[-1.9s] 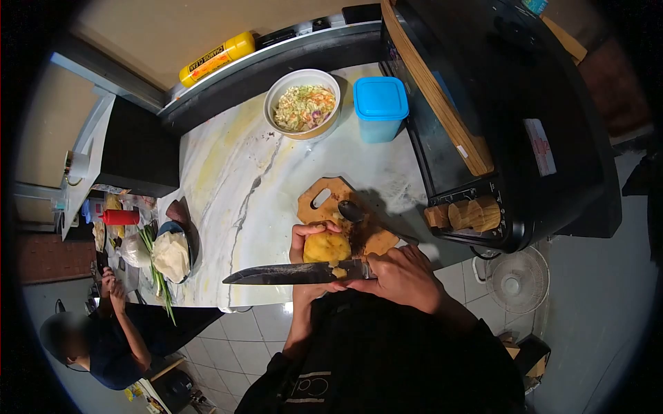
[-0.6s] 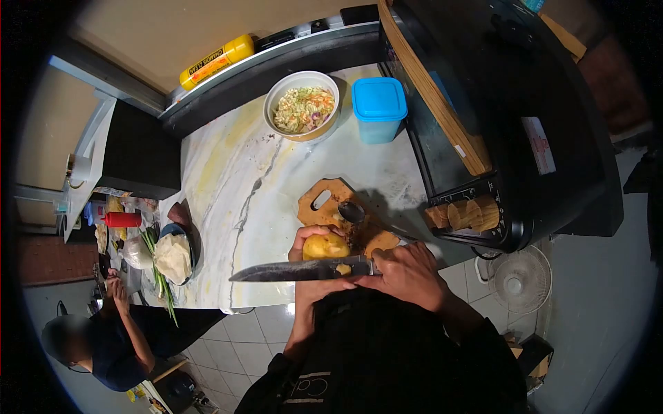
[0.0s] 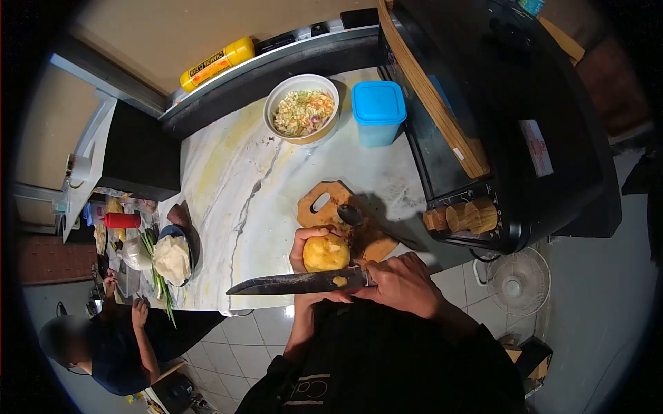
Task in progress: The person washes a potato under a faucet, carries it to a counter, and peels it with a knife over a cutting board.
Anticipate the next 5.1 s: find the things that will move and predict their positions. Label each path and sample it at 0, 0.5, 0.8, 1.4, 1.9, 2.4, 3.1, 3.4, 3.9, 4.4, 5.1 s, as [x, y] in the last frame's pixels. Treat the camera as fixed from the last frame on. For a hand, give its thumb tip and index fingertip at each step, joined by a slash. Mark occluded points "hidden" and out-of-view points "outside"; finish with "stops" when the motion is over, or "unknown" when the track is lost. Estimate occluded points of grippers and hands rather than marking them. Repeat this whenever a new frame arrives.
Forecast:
left hand: [352, 303]/[324, 231] [345, 290]/[322, 229] [348, 256]/[332, 232] [355, 294]/[327, 236] [354, 283]/[324, 241] [354, 283]/[323, 232] [356, 286]/[335, 247] [353, 290]/[326, 234] [349, 307]/[326, 227] [355, 302]/[330, 233] [354, 283]/[323, 237]

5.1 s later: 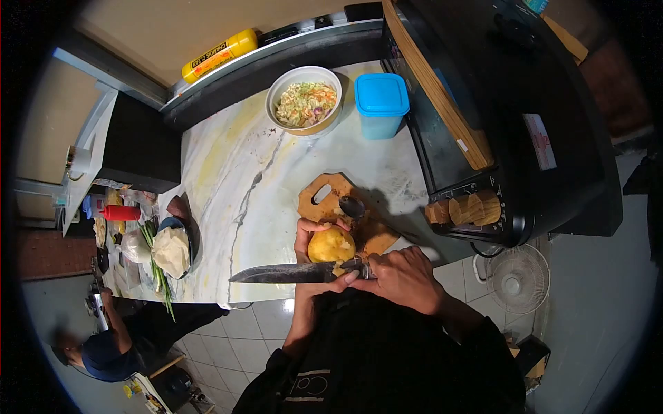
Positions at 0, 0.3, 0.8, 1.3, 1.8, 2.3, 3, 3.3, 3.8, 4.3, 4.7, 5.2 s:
large kitchen knife: [311, 272] [312, 272] [313, 274] [312, 270] [310, 258] [317, 255] [320, 251] [319, 250] [314, 249] [314, 251] stops
left hand: [356, 275]/[324, 228] [356, 272]/[324, 230] [358, 281]/[328, 227] [356, 275]/[320, 229] [353, 262]/[311, 230] [358, 277]/[326, 220] [357, 268]/[328, 218] [354, 263]/[328, 216] [353, 264]/[328, 219] [352, 270]/[324, 222] [353, 282]/[323, 217] [356, 278]/[327, 222]
right hand: [352, 285]/[377, 268] [353, 285]/[376, 265] [356, 287]/[381, 270] [350, 285]/[381, 272] [349, 275]/[379, 266] [355, 275]/[384, 264] [358, 269]/[387, 258] [357, 267]/[385, 257] [354, 268]/[380, 257] [354, 270]/[383, 260] stops

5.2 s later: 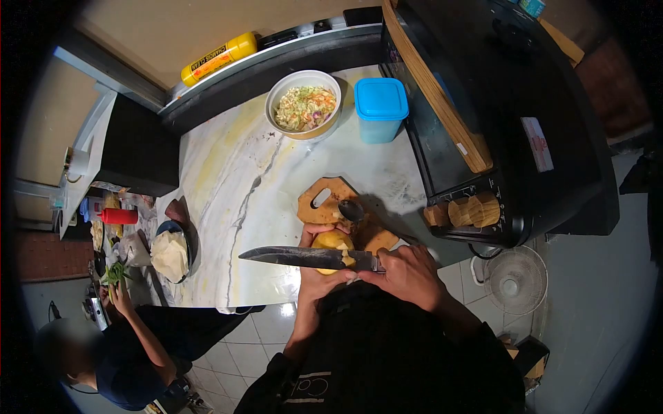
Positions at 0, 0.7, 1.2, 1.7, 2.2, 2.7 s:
left hand: [358, 281]/[328, 226] [353, 261]/[331, 215] [350, 275]/[338, 219] [362, 285]/[333, 219] [356, 280]/[332, 229] [358, 277]/[329, 223]

